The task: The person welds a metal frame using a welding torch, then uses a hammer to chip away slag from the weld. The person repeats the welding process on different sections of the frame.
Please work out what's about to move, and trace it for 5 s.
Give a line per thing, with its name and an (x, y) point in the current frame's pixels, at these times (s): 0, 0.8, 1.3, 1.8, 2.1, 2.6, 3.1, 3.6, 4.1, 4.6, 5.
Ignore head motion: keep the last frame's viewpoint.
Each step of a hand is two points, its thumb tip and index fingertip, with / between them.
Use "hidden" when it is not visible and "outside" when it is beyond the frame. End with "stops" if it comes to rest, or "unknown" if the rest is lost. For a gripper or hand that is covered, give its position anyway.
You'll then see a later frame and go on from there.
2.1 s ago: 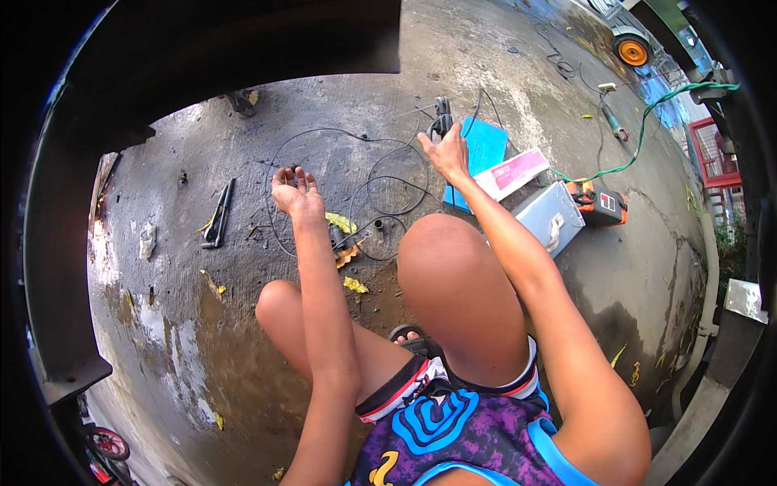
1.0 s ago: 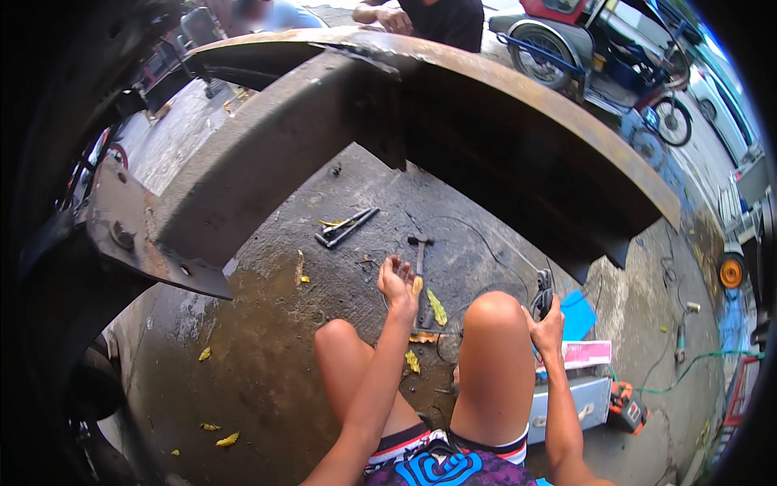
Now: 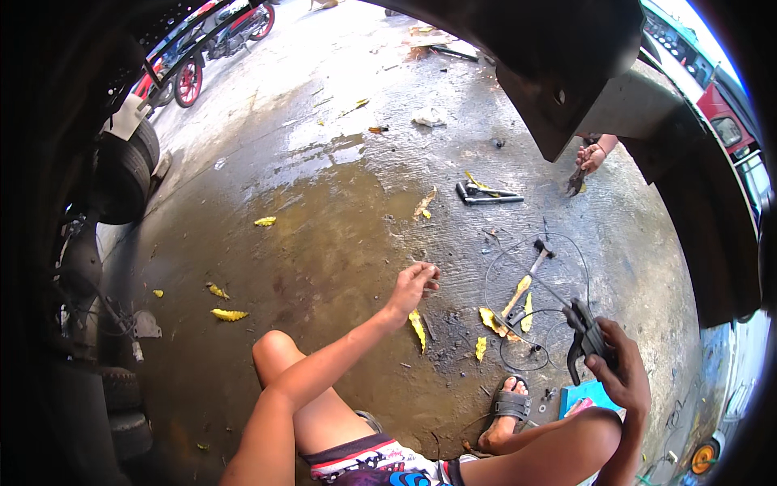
black welding electrode holder with rod: (589, 339) outside outside outside (481, 474) (502, 429) (505, 409) (510, 401) (511, 403) (516, 411) (515, 399)
left hand: (432, 268)/(438, 275) (471, 407)/(500, 382) (378, 391)/(516, 372) (367, 463)/(471, 411) (122, 430)/(104, 444) (145, 484)/outside (427, 409)/(489, 363) (429, 401)/(482, 377) (431, 395)/(479, 379) (440, 397)/(484, 385) (432, 387)/(481, 377)
right hand: (586, 362)/(597, 323) outside outside/(538, 454) (440, 482)/(480, 475) (407, 451)/(520, 451) (414, 410)/(528, 396) (420, 385)/(523, 377) (417, 381)/(518, 371) (420, 392)/(522, 374) (430, 401)/(527, 382) (423, 390)/(527, 367)

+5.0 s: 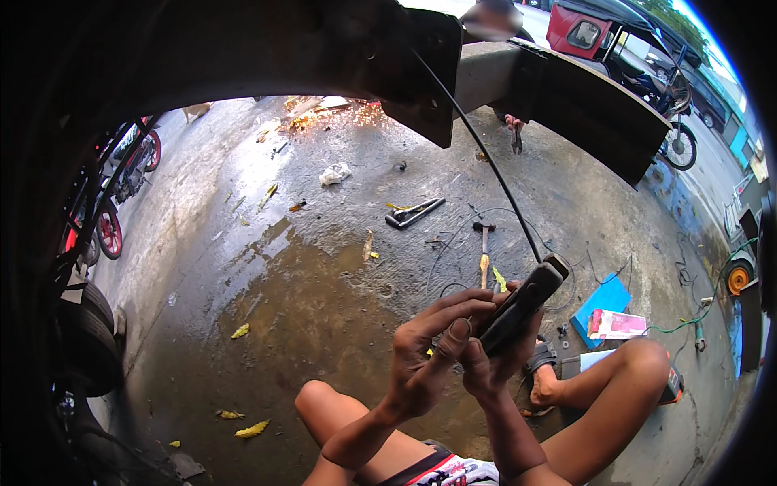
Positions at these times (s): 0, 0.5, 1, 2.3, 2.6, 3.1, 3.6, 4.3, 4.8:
left hand: (462, 322)/(490, 306) (467, 328)/(492, 310) (460, 323)/(487, 308) (446, 316)/(481, 300) (444, 316)/(477, 300) (451, 317)/(477, 297) (459, 319)/(479, 293) (454, 318)/(474, 293) (458, 318)/(481, 299)
right hand: (458, 343)/(518, 287) (462, 352)/(515, 296) (454, 343)/(512, 286) (441, 344)/(514, 291) (446, 343)/(516, 288) (461, 359)/(514, 300) (460, 350)/(515, 287) (454, 347)/(514, 287) (453, 350)/(511, 300)

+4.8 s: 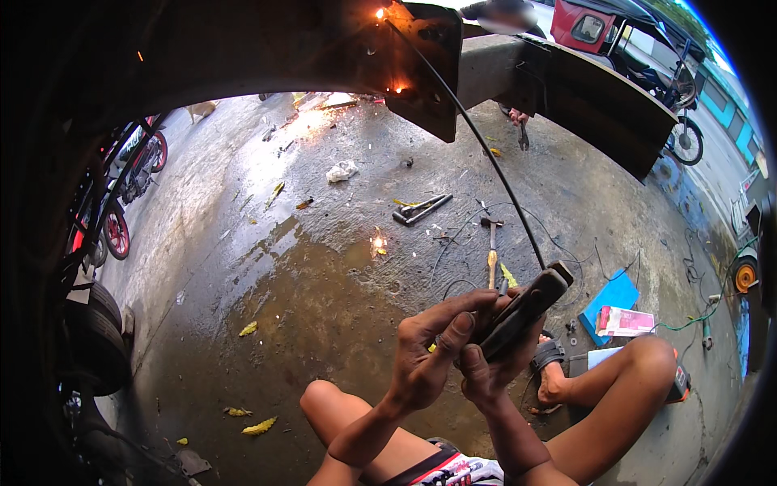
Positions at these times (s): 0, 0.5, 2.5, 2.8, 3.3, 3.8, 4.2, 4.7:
right hand: (460, 348)/(519, 297) (455, 340)/(516, 284) (457, 356)/(517, 304) (456, 341)/(514, 287) (455, 341)/(515, 285) (465, 342)/(517, 276) (466, 341)/(512, 277) (461, 355)/(512, 294)

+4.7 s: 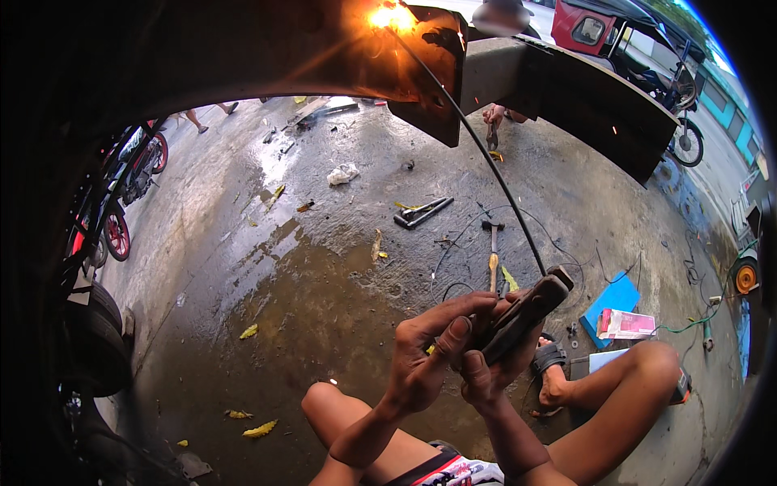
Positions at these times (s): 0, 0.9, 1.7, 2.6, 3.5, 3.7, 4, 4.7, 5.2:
black welding electrode holder with rod: (527, 316) (522, 299) (522, 306) (527, 304) (531, 295) stops
left hand: (461, 321)/(486, 302) (459, 319)/(481, 292) (458, 318)/(484, 297) (468, 317)/(487, 294) (485, 350)/(488, 289) stops
right hand: (462, 360)/(513, 297) (458, 339)/(515, 284) (459, 348)/(519, 287) (460, 345)/(516, 284) (482, 345)/(518, 274) (471, 344)/(514, 279) (465, 339)/(511, 280) (480, 345)/(518, 274) (466, 343)/(518, 279)

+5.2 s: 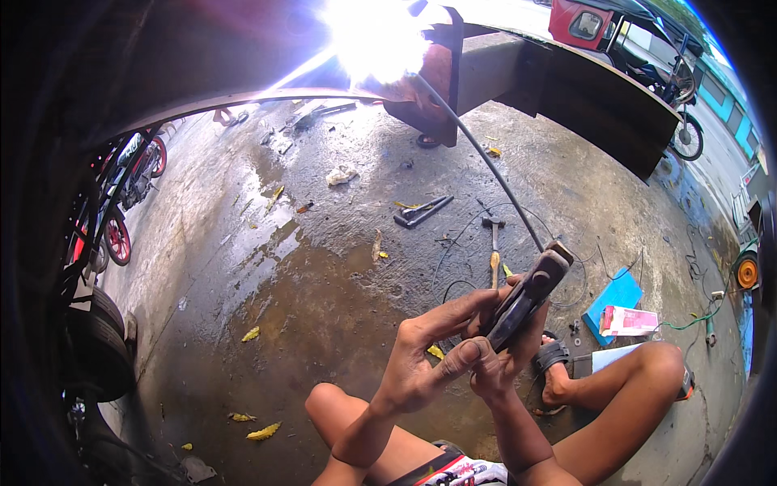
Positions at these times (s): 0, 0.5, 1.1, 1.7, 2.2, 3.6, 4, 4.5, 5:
black welding electrode holder with rod: (531, 294) (529, 292) (530, 298) (525, 293) (528, 311) (494, 321) (493, 308) (490, 292) (475, 295)
left hand: (484, 351)/(487, 290) (486, 348)/(484, 291) (480, 352)/(485, 290) (478, 346)/(482, 290) (474, 364)/(485, 295) (448, 361)/(471, 289) (498, 345)/(476, 287) (495, 332)/(475, 274) (483, 331)/(472, 271)
right hand: (468, 348)/(520, 281) (466, 346)/(512, 283) (476, 347)/(520, 276) (459, 348)/(514, 282) (466, 359)/(520, 280) (476, 333)/(504, 293) (475, 327)/(501, 285) (473, 315)/(502, 272) (466, 312)/(490, 270)

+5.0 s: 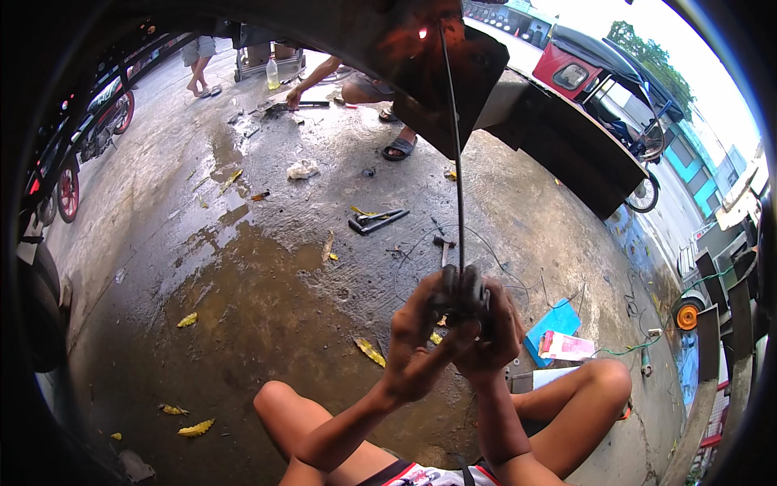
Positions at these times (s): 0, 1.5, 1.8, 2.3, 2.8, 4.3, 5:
black welding electrode holder with rod: (463, 295) (492, 324) (476, 308) (471, 294) (468, 294) (467, 311) (468, 300)
left hand: (471, 328)/(460, 274) (486, 358)/(476, 294) (481, 335)/(453, 282) (478, 326)/(453, 276) (477, 327)/(453, 275) (477, 339)/(459, 287) (478, 330)/(454, 276)
right hand: (450, 312)/(478, 274) (466, 343)/(494, 301) (455, 322)/(488, 288) (456, 313)/(489, 278) (458, 313)/(487, 278) (446, 322)/(486, 292) (455, 315)/(490, 283)

